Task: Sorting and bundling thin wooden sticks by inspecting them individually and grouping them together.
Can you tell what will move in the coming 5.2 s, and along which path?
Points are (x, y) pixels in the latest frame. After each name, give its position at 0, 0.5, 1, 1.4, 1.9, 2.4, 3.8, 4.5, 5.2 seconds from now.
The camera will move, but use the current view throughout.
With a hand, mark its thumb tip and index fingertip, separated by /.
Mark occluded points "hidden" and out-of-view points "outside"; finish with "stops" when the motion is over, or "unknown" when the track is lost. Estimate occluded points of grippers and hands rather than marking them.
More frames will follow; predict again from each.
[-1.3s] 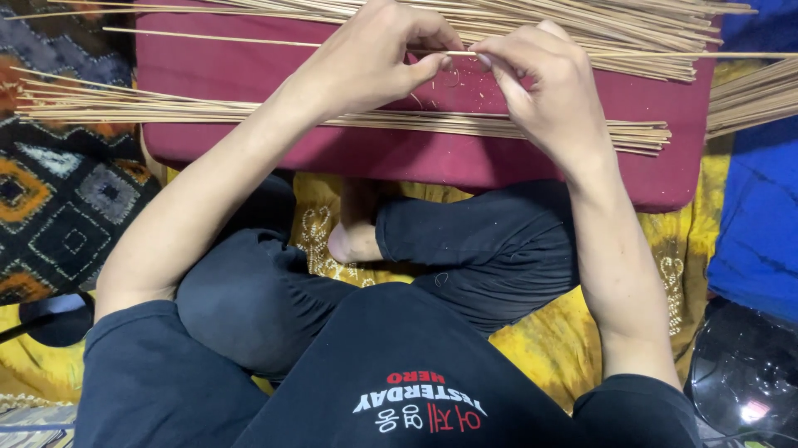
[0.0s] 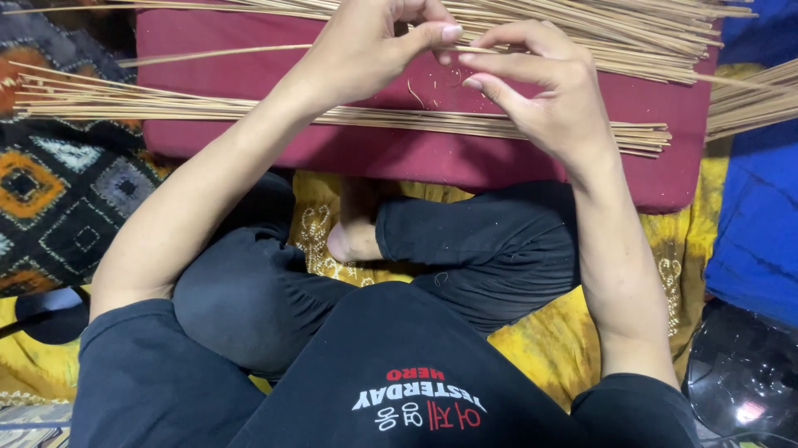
long thin wooden stick: (471, 49) (466, 58) (466, 52) (466, 54) (467, 42) (462, 55) (481, 81) (458, 92) (436, 67)
left hand: (451, 32)/(457, 40) (416, 60)/(440, 62) (415, 56)/(430, 58) (416, 60)/(409, 62) (413, 50)/(421, 35) (410, 64)/(412, 54) (407, 73)/(426, 80) (422, 96)/(416, 101) (419, 67)/(428, 72)
right hand: (473, 83)/(464, 59) (500, 65)/(497, 50) (512, 59)/(509, 45) (509, 61)/(505, 49) (515, 51)/(515, 41) (504, 68)/(494, 62) (473, 82)/(459, 81) (469, 99)/(453, 105) (500, 84)/(481, 83)

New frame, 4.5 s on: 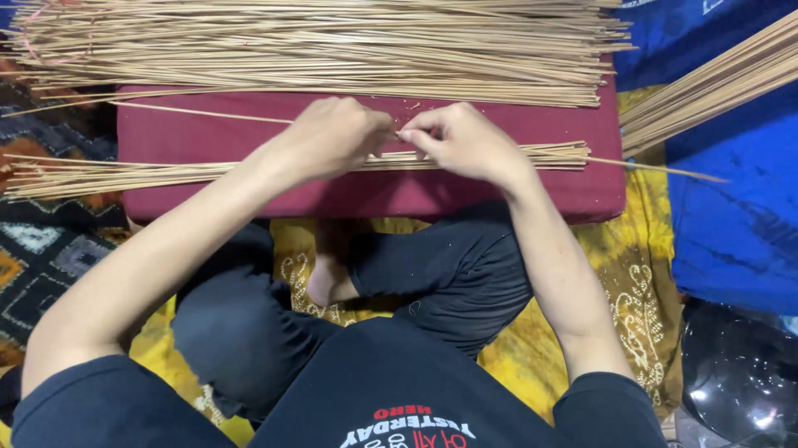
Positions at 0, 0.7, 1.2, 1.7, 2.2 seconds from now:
long thin wooden stick: (409, 136) (385, 118) (371, 131) (336, 130) (338, 134)
left hand: (378, 142)/(375, 147) (370, 119)/(378, 122) (380, 138)/(379, 143) (383, 139)/(380, 144) (387, 139)/(384, 149)
right hand: (418, 141)/(406, 147) (442, 125)/(427, 126) (426, 135)/(415, 135) (435, 136)/(421, 140) (424, 140)/(409, 143)

